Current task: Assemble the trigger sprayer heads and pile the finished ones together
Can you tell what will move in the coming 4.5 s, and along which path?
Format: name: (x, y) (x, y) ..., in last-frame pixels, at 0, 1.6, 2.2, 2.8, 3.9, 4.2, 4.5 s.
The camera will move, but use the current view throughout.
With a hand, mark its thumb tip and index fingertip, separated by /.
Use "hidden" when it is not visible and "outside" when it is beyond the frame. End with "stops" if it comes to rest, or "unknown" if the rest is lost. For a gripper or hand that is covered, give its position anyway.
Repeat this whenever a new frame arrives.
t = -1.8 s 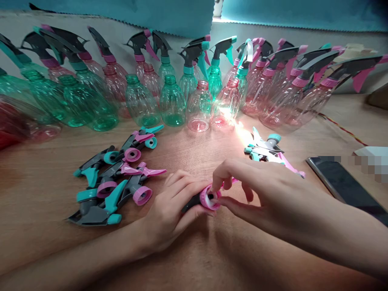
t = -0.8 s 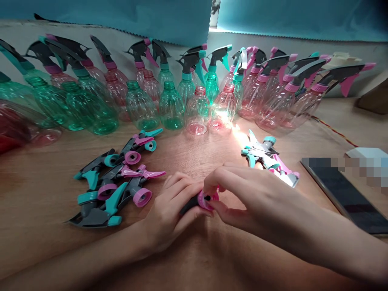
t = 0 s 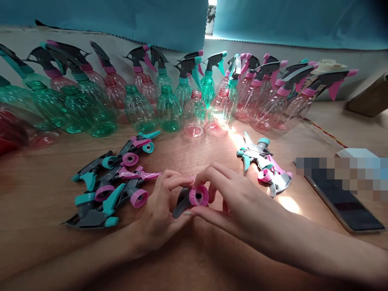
pink and gray sprayer head: (192, 198) hidden (259, 161) stops
pink and gray sprayer head: (129, 153) (129, 153) (129, 157) (119, 153) (190, 195) stops
left hand: (196, 204)/(193, 184) (169, 175)/(175, 173) (129, 165)/(137, 156) (129, 161)/(119, 145) (198, 196)/(201, 187) (195, 195)/(197, 193) (196, 195)/(197, 191)

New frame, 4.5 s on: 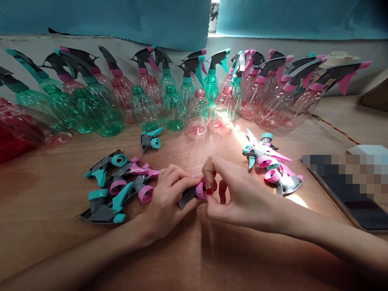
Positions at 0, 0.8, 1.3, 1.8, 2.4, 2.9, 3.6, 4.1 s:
white ring gasket: hidden hidden (209, 180) (205, 188) stops
right hand: (212, 199)/(212, 189) (212, 187)/(219, 183) (220, 181)/(218, 183) (211, 187)/(213, 187) (215, 190)/(207, 181) (215, 191)/(202, 170) (214, 193)/(200, 175) (212, 193)/(202, 183)

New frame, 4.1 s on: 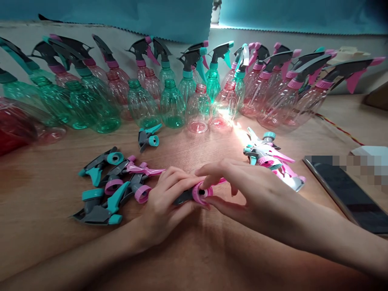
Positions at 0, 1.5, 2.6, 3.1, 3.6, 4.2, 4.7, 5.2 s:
pink and gray sprayer head: (194, 194) (262, 146) (242, 149) (238, 145) stops
teal and gray sprayer head: (148, 138) (148, 138) (148, 138) (144, 140) (155, 143) (216, 189) (213, 186) (212, 184)
white ring gasket: hidden hidden hidden hidden (161, 144) (221, 188) hidden hidden
left hand: (200, 196)/(204, 188) (197, 187)/(199, 170) (196, 189)/(203, 184) (147, 148)/(150, 137) (162, 151)/(165, 145) (221, 193)/(224, 185) (214, 190)/(222, 186) (211, 190)/(216, 194)
right hand: (212, 197)/(201, 186) (259, 152)/(265, 148) (239, 159)/(238, 153) (225, 171)/(225, 161) (249, 173)/(243, 170) (233, 187)/(233, 190) (225, 192)/(224, 181) (227, 190)/(224, 184)

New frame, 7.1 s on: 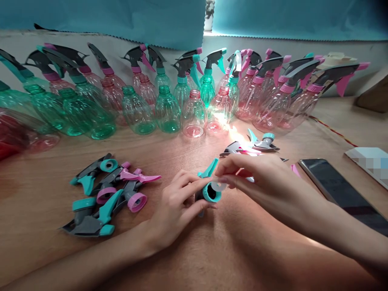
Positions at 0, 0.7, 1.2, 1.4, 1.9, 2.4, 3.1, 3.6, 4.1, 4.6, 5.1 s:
white ring gasket: (218, 185) (213, 189) (213, 190) (213, 191) (212, 189) (210, 188) (210, 190) (212, 192) (212, 191) (212, 190) (213, 186)
left hand: (212, 200)/(219, 182) (209, 198)/(217, 180) (211, 198)/(219, 183) (211, 198)/(218, 183) (205, 195)/(216, 179) (205, 195)/(216, 179) (210, 199)/(216, 183) (212, 202)/(218, 188) (205, 196)/(216, 189) (211, 200)/(218, 184) (210, 193)/(216, 178)
right hand: (224, 178)/(219, 185) (231, 188)/(223, 191) (232, 190)/(218, 176) (229, 193)/(211, 173) (225, 191)/(206, 164) (221, 190)/(205, 166) (223, 192)/(201, 163) (222, 199)/(203, 162) (217, 197)/(200, 163) (227, 189)/(204, 166) (240, 177)/(222, 158)

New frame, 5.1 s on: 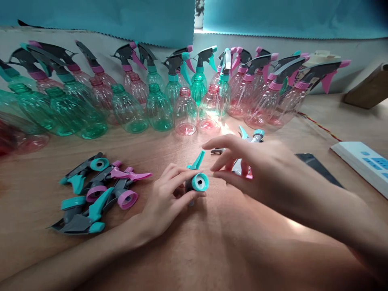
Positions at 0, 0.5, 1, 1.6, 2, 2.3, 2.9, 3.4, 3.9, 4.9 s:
teal and gray sprayer head: (196, 182) (224, 155) (251, 154) stops
pink and gray sprayer head: (123, 191) (123, 191) (123, 191) (123, 191) (123, 191) (136, 191) (182, 173) (182, 175) stops
white ring gasket: (201, 182) (238, 155) (261, 157) hidden hidden hidden hidden hidden hidden hidden
left hand: (198, 189)/(204, 174) (233, 163)/(241, 148) (248, 177)/(253, 162) (138, 181)/(148, 174) (107, 201)/(124, 193) (137, 201)/(148, 190) (188, 184)/(194, 173) stops
right hand: (223, 172)/(205, 154) (273, 135)/(262, 120) (277, 141)/(267, 125) (218, 189)/(211, 179) (181, 213)/(180, 204) (177, 214)/(172, 194) (204, 198)/(192, 187) (204, 194)/(192, 186) stops

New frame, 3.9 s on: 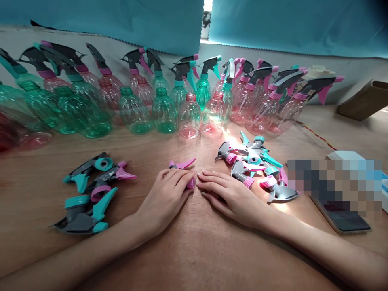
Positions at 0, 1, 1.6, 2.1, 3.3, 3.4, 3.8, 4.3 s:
pink and gray sprayer head: (186, 178) (186, 179) (185, 179) (185, 179) (188, 182) (188, 181) (186, 186) (184, 188)
right hand: (207, 196)/(195, 187) (208, 197)/(194, 186) (208, 196)/(195, 186) (208, 197)/(196, 187) (210, 196)/(197, 191) (210, 195)/(199, 191) (212, 196)/(206, 195) (200, 191)/(193, 180)

